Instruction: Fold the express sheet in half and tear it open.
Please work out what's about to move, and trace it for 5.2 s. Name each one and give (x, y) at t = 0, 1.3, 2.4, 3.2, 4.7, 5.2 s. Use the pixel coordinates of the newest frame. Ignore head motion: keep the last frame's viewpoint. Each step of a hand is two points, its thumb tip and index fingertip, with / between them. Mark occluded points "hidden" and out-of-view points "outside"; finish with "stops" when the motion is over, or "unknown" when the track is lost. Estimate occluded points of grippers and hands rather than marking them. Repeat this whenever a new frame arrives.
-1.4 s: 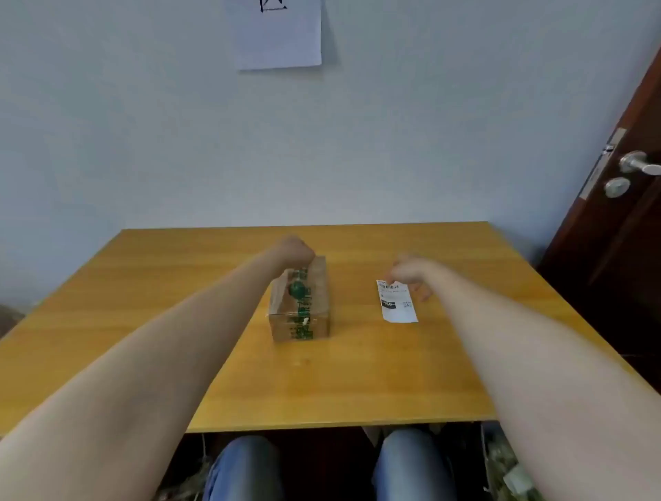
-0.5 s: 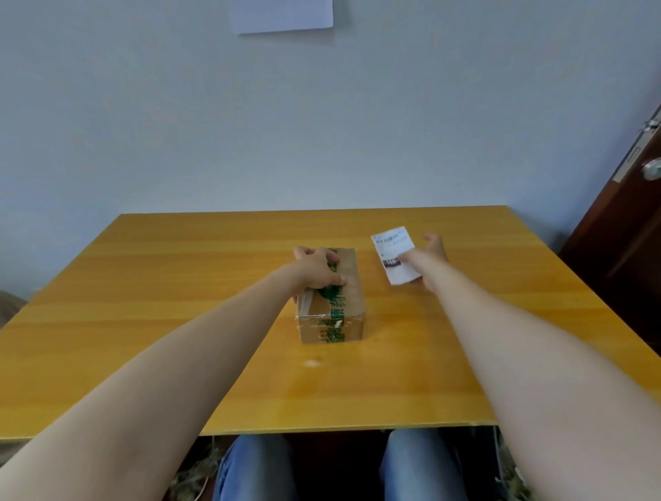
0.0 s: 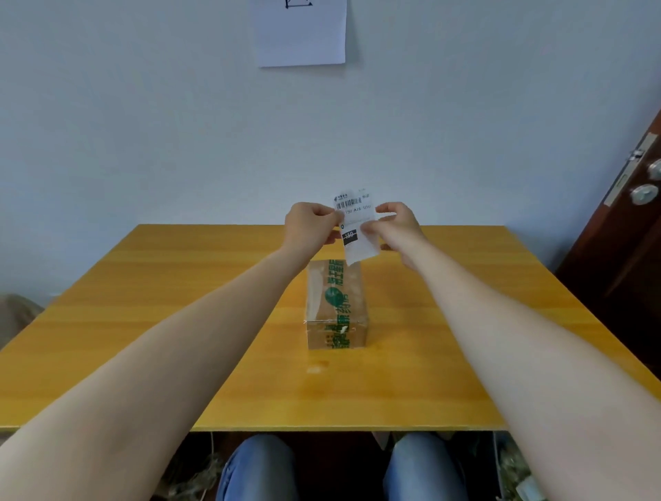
white printed express label: (357, 225) (347, 237) (344, 233) (348, 214) (344, 206) (358, 193)
left hand: (338, 215)/(339, 222) (343, 211)/(344, 210) (339, 203)/(342, 206) (335, 199)/(341, 203) (331, 191)/(333, 195) (328, 194)/(329, 199)
right hand: (362, 226)/(373, 212) (351, 205)/(347, 211) (348, 202)/(345, 205) (343, 199)/(340, 199) (356, 190)/(352, 192) (375, 188)/(371, 191)

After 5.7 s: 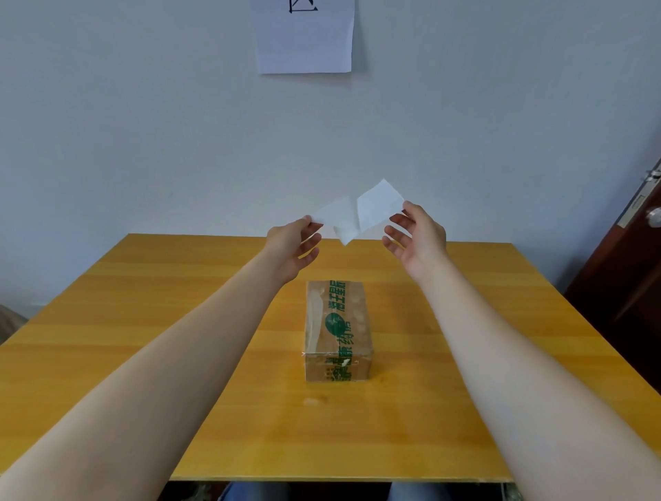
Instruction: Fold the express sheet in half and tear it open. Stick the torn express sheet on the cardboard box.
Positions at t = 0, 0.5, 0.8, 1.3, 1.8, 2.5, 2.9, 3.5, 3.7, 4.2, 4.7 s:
white printed express label: (379, 205) (385, 211) (382, 222) (359, 233) (347, 242) (338, 289) (340, 306) stops
white label backing paper: (336, 217) (323, 221) (296, 231) (234, 273) stops
left hand: (310, 221)/(316, 225) (293, 228)/(298, 230) (271, 240)/(275, 240) (315, 220)/(313, 221) (336, 242)/(336, 235) (326, 286)/(318, 283) (327, 299)/(318, 300) (329, 302)/(317, 302) stops
right hand: (400, 207)/(397, 214) (414, 211)/(409, 214) (418, 220)/(413, 222) (384, 216)/(378, 218) (348, 212)/(350, 222) (351, 287)/(361, 294) (350, 301)/(360, 308) (344, 306)/(361, 312) stops

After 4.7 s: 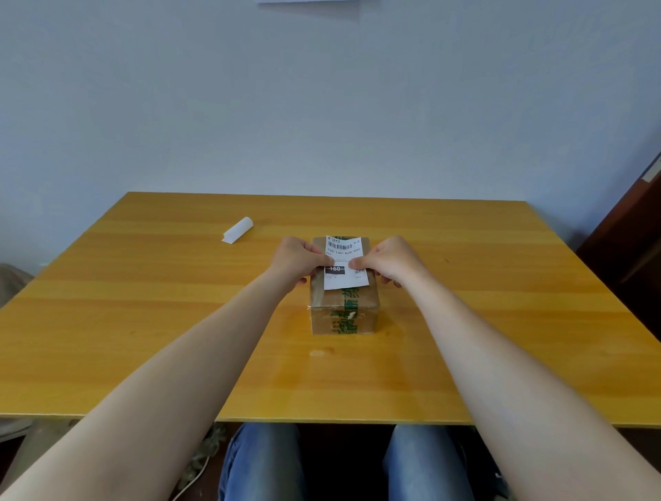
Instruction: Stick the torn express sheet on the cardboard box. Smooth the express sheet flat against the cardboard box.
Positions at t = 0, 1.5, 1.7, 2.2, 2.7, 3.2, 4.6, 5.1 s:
left hand: (334, 261)/(321, 261) (345, 264)/(333, 267) (343, 262)/(332, 269) (339, 253)/(331, 272) (341, 248)/(326, 268) (341, 245)/(327, 266) (347, 244)/(330, 268) (340, 236)/(328, 262)
right hand: (349, 265)/(367, 269) (345, 267)/(360, 261) (344, 265)/(358, 264) (339, 256)/(359, 265) (340, 253)/(356, 268) (338, 248)/(356, 266) (341, 240)/(364, 256) (343, 237)/(356, 262)

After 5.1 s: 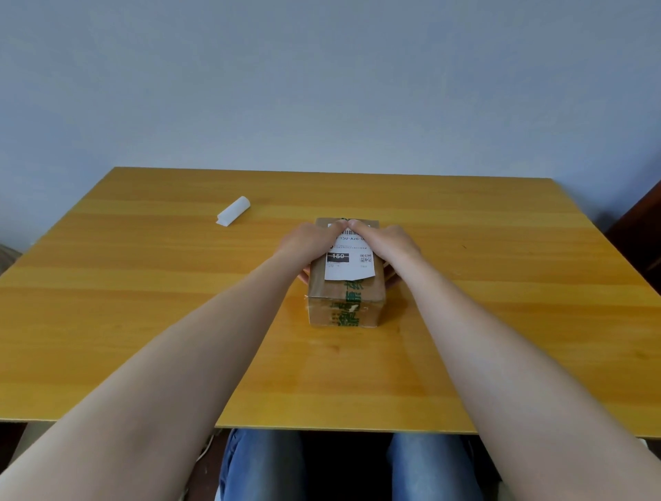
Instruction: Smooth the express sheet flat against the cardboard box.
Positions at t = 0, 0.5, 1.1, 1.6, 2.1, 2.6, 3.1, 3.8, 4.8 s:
cardboard box with green-printed tape: (347, 274) (350, 272) (350, 273) (351, 272) (349, 271) (349, 271) (343, 251) (343, 227) (347, 232)
white printed express label: (349, 252) (351, 249) (352, 250) (352, 250) (351, 249) (351, 250) (345, 231) (345, 213) (349, 219)
left hand: (346, 221)/(332, 250) (346, 235)/(344, 256) (345, 236)/(333, 262) (335, 233)/(331, 256) (353, 243)/(343, 256) (347, 232)/(333, 257) (345, 216)/(331, 229) (333, 193)/(330, 203) (341, 191)/(325, 207)
right hand: (349, 222)/(363, 249) (344, 238)/(364, 247) (348, 233)/(367, 247) (365, 231)/(367, 252) (351, 236)/(359, 251) (346, 231)/(360, 252) (344, 213)/(356, 215) (355, 191)/(350, 194) (348, 193)/(360, 199)

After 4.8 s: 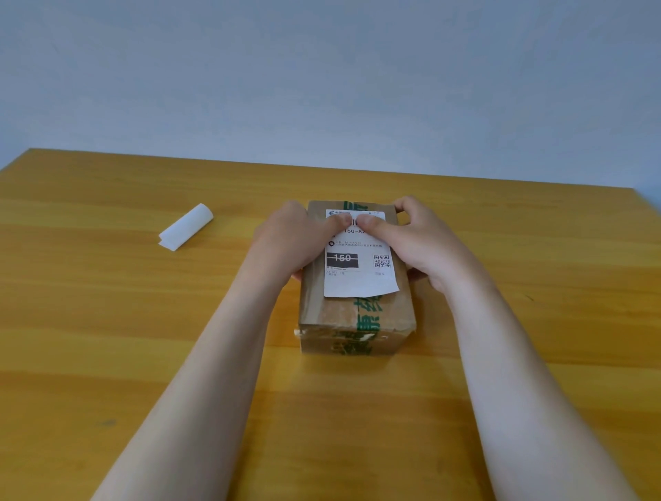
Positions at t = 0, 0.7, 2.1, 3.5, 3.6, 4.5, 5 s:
cardboard box with green-printed tape: (355, 278) (351, 280) (352, 280) (355, 255) (354, 256) (356, 256) (358, 250)
white printed express label: (358, 253) (357, 255) (356, 255) (358, 228) (358, 229) (359, 230) (362, 224)
left hand: (348, 209)/(322, 234) (352, 242)/(340, 239) (351, 221)/(319, 225) (353, 212)/(344, 217) (354, 216)/(345, 217) (356, 252)/(340, 223) (358, 222)/(345, 210)
right hand: (359, 212)/(375, 219) (345, 254)/(372, 218) (354, 218)/(377, 220) (356, 207)/(366, 195) (356, 212)/(367, 195) (360, 246)/(363, 205) (359, 217)/(366, 195)

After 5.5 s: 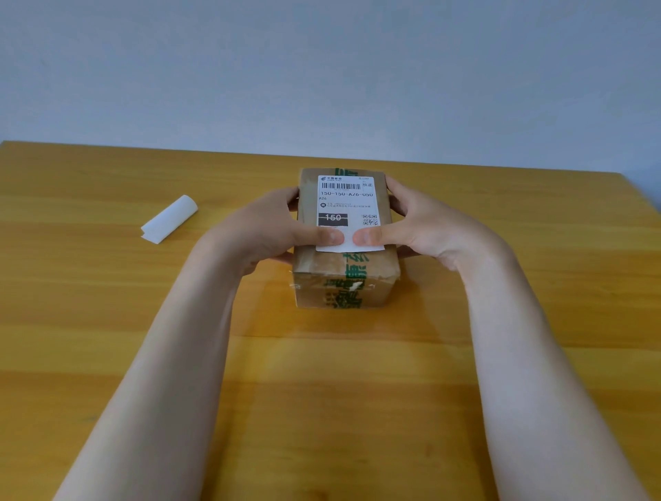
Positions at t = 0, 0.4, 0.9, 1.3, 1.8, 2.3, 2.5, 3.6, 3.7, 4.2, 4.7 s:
left hand: (344, 237)/(334, 200) (343, 241)/(339, 202) (344, 208)/(333, 203) (345, 236)/(337, 210) (341, 253)/(341, 215) (335, 200)/(322, 208) (347, 210)/(332, 215) (351, 219)/(334, 214) (350, 232)/(338, 218) (339, 271)/(349, 225) (339, 200)/(304, 208)
right hand: (353, 244)/(350, 185) (358, 245)/(355, 186) (345, 208)/(349, 190) (352, 244)/(348, 195) (363, 259)/(353, 198) (339, 208)/(347, 206) (342, 237)/(348, 213) (347, 216)/(348, 201) (343, 228)/(348, 202) (367, 277)/(350, 205) (339, 210)/(368, 192)

